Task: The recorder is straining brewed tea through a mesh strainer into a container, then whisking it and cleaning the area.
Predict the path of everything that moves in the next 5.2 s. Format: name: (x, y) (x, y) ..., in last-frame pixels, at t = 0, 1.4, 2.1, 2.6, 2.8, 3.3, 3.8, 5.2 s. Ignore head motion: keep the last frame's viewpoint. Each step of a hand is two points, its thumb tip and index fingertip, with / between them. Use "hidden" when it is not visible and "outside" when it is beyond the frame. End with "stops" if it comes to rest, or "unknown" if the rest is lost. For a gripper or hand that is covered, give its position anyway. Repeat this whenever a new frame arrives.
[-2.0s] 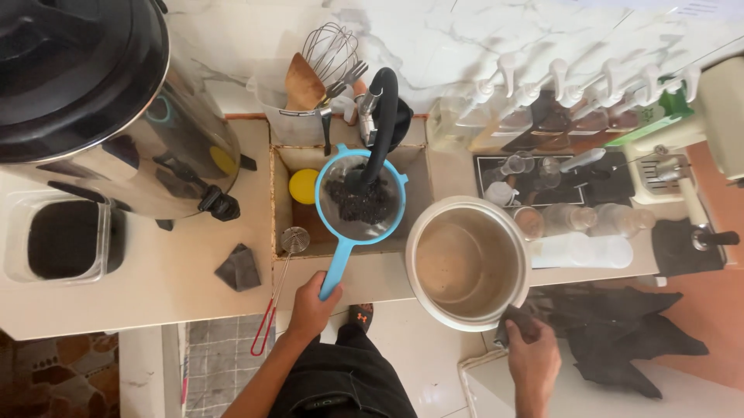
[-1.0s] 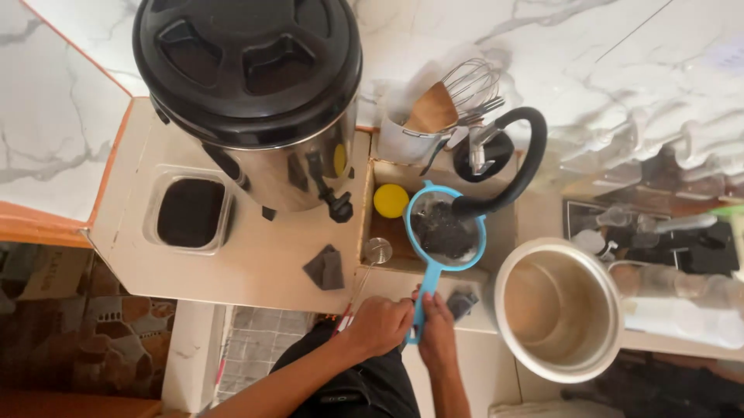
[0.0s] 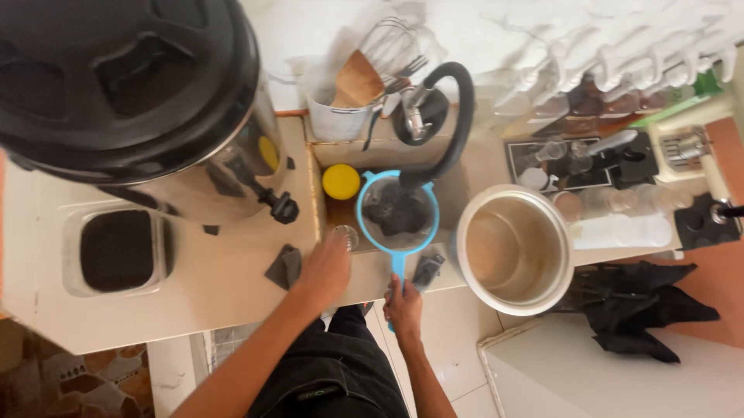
blue mesh strainer: (398, 223) (407, 224) (412, 207) (410, 203) (405, 206) (404, 199) (391, 225) (390, 238)
small metal scoop with red handle: (338, 251) hidden (333, 276) (351, 282) (358, 285) (375, 290) (444, 320) (393, 270)
left hand: (344, 254)/(343, 236) (394, 156)/(397, 166) (413, 244)/(401, 258) (402, 239)/(386, 251) (398, 239)/(382, 251) (391, 232)/(377, 243) (381, 259)/(368, 271) (374, 274)/(367, 270)
right hand: (395, 276)/(389, 291) (398, 277)/(392, 295) (384, 291)/(369, 285) (303, 308)/(308, 300) (311, 301)/(317, 307) (384, 318)/(375, 323) (447, 369)/(443, 344) (393, 320)/(402, 287)

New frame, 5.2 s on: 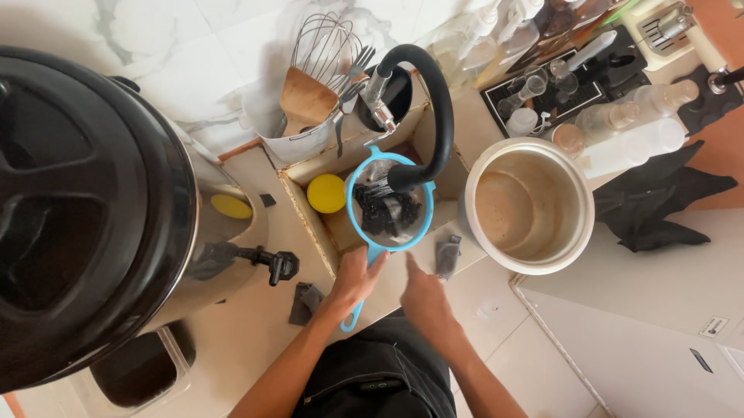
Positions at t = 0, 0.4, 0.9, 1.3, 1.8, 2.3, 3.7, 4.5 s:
small metal scoop with red handle: (402, 240) (403, 228) (401, 235) (425, 222) (420, 225) (403, 225) (416, 225) (418, 253)
right hand: (419, 286)/(416, 252) (422, 265)/(418, 240) (420, 269)/(410, 245) (446, 265)/(432, 232) (427, 267)/(426, 239) (421, 262)/(415, 244) (429, 255)/(422, 236) (438, 286)/(429, 263)

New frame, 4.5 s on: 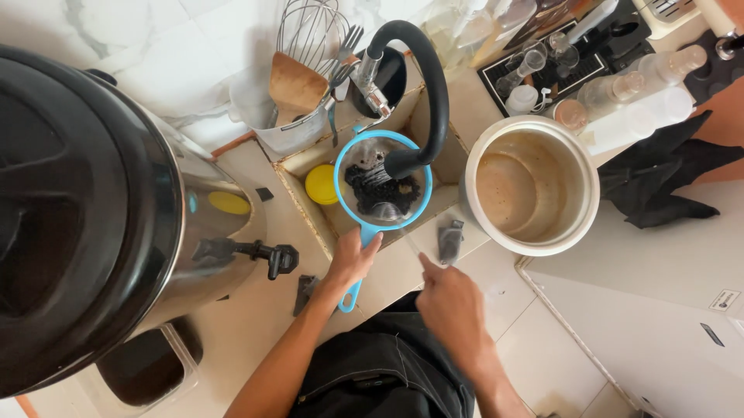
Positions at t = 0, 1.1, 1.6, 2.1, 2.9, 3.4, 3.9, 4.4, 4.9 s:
blue mesh strainer: (380, 192) (374, 189) (375, 191) (368, 188) (362, 180) (367, 183) (368, 185) (375, 191) (375, 188)
small metal scoop with red handle: (410, 242) (393, 236) (392, 204) (385, 216) (397, 214) (398, 210) (392, 196) (398, 192) (388, 204)
left hand: (382, 233)/(375, 239) (376, 234)/(368, 243) (378, 236)/(370, 239) (373, 233)/(364, 234) (367, 226)/(359, 231) (371, 227)/(362, 232) (372, 227)/(364, 234) (377, 233)/(370, 232) (376, 230)/(364, 233)
right hand: (431, 273)/(421, 251) (412, 276)/(404, 251) (409, 244)/(404, 219) (404, 254)/(398, 231) (413, 243)/(401, 230) (419, 240)/(409, 225) (409, 236)/(400, 216) (416, 221)/(408, 203) (404, 247)/(393, 214)

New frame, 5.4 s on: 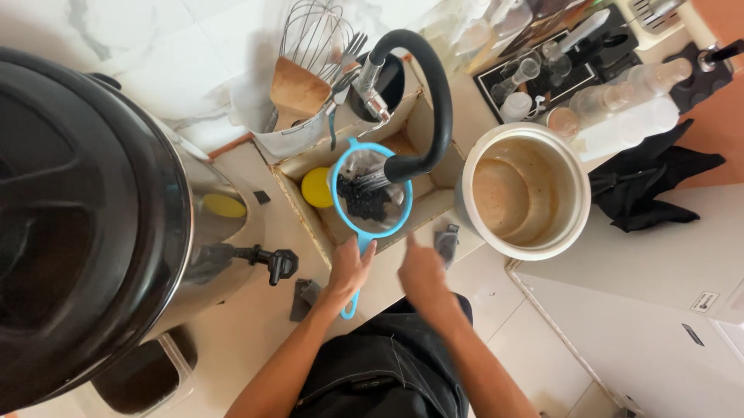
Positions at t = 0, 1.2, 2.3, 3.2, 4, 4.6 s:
small metal scoop with red handle: (400, 219) (395, 205) (411, 207) (392, 202) (398, 204) (385, 215)
left hand: (375, 243)/(366, 243) (379, 243)/(373, 249) (376, 240)/(368, 241) (377, 232)/(370, 234) stops
right hand: (415, 261)/(414, 228) (408, 227)/(409, 229) (424, 232)/(417, 222) (413, 229)/(407, 216) (419, 231)/(412, 222) (408, 241)/(399, 228)

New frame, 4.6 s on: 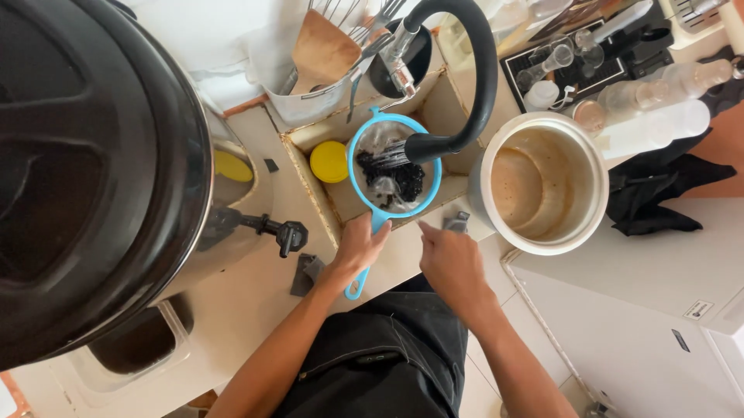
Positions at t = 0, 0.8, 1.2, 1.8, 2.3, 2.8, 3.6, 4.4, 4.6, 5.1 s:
blue mesh strainer: (391, 178) (389, 174) (394, 174) (403, 175) (406, 173) (396, 176) (384, 192) (383, 190) (385, 192) (380, 185)
small metal scoop with red handle: (406, 210) (409, 198) (438, 204) (434, 195) (430, 201) (433, 187) (426, 214) (421, 230) (406, 213) (411, 212)
left hand: (389, 221)/(382, 222) (388, 219)/(379, 220) (391, 217)/(380, 216) (398, 202)/(389, 214) (394, 193)/(382, 214) (385, 199)/(373, 221) (375, 223)/(366, 239) (373, 225)/(366, 244) (374, 228)/(369, 246) (371, 222)/(366, 242)
right hand: (427, 241)/(418, 226) (431, 233)/(425, 218) (447, 228)/(442, 222) (455, 204)/(453, 197) (442, 210)/(450, 209) (447, 201)/(448, 200) (435, 241)/(431, 233) (438, 256)/(435, 242) (419, 252)/(416, 240) (423, 246)/(419, 228)

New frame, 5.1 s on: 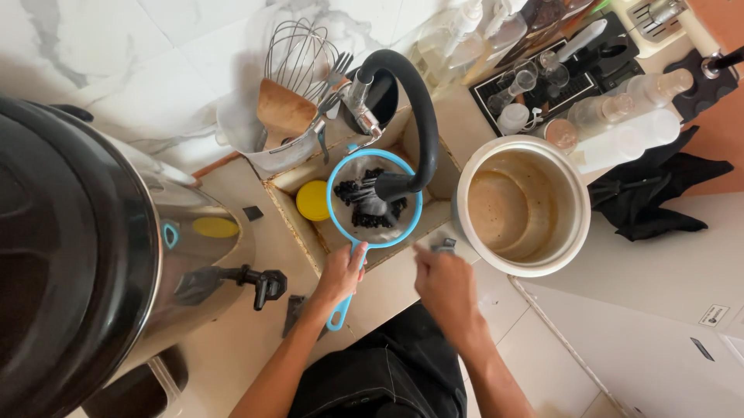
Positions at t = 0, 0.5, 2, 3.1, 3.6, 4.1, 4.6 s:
blue mesh strainer: (371, 209) (366, 208) (362, 213) (356, 205) (364, 211) stops
small metal scoop with red handle: (400, 230) (370, 210) (380, 243) (400, 228) (382, 224) (386, 225) (404, 214)
left hand: (365, 244)/(363, 264) (361, 243)/(360, 263) (367, 258)/(359, 256) (361, 249)/(355, 251) (368, 255)/(358, 260) (372, 258)/(366, 255) (371, 259)/(365, 254)
right hand: (415, 261)/(409, 245) (393, 236)/(385, 222) (401, 261)/(389, 258) (419, 258)/(410, 247) (401, 250)/(396, 235) (405, 249)/(403, 241) (418, 251)/(408, 232)

